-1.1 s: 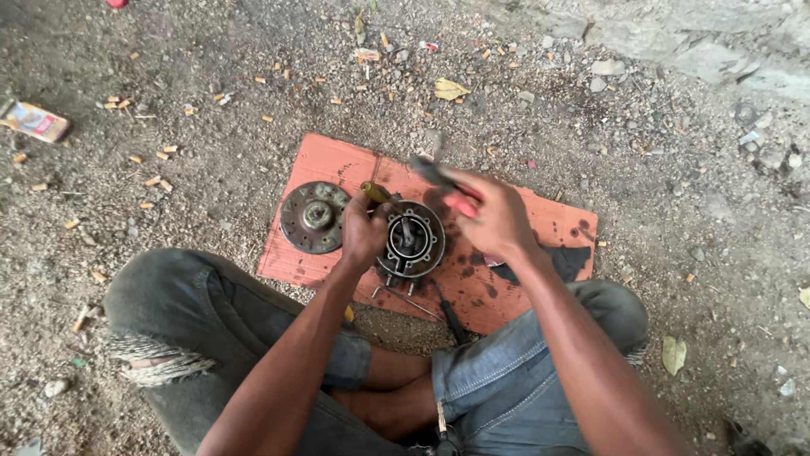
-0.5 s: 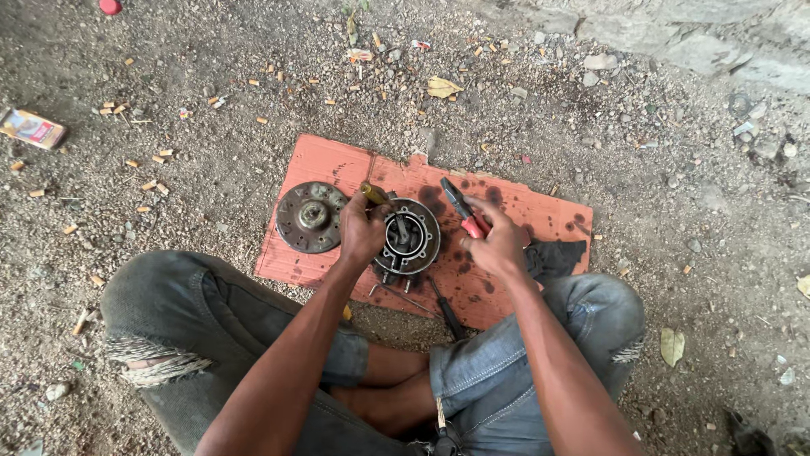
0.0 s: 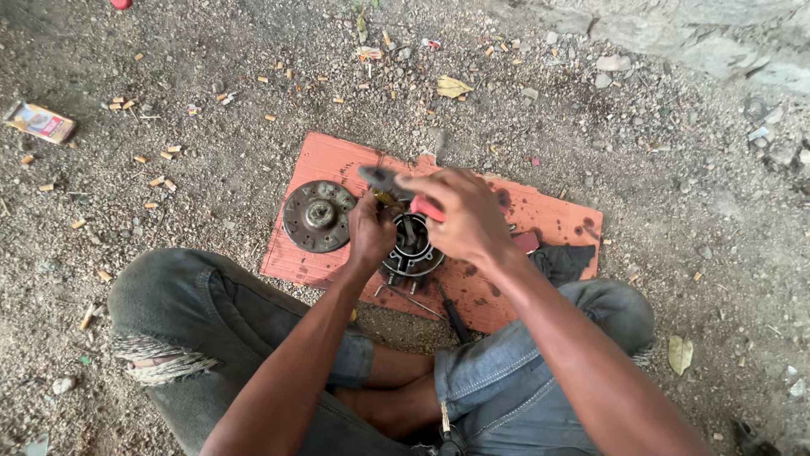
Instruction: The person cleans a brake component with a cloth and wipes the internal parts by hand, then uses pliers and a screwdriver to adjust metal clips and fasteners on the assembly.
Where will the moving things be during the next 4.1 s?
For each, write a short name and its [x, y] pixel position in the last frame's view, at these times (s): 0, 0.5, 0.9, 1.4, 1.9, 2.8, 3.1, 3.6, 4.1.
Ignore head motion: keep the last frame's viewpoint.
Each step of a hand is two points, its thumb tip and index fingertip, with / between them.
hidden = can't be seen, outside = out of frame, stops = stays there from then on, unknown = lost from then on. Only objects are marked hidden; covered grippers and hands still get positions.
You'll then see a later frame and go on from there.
red-handled pliers: [413, 199] [457, 211] [462, 221] [427, 215] [475, 217] [412, 221] [464, 213] [462, 223] [462, 223]
yellow-handled screwdriver: [389, 201] [381, 200] [385, 202] [389, 206] [386, 206] [388, 210] [389, 211] [389, 200] [412, 184]
left hand: [386, 217]/[395, 204] [385, 208]/[391, 201] [385, 213]/[391, 201] [387, 223]/[397, 206] [390, 214]/[393, 209] [388, 216]/[393, 205] [397, 214]/[401, 210] [392, 215]/[395, 208] [404, 196]/[414, 193]
right hand: [423, 210]/[406, 184] [458, 237]/[455, 193] [458, 251]/[463, 205] [444, 226]/[424, 199] [472, 246]/[480, 205] [427, 223]/[412, 202] [467, 237]/[470, 197] [461, 250]/[470, 212] [461, 252]/[468, 212]

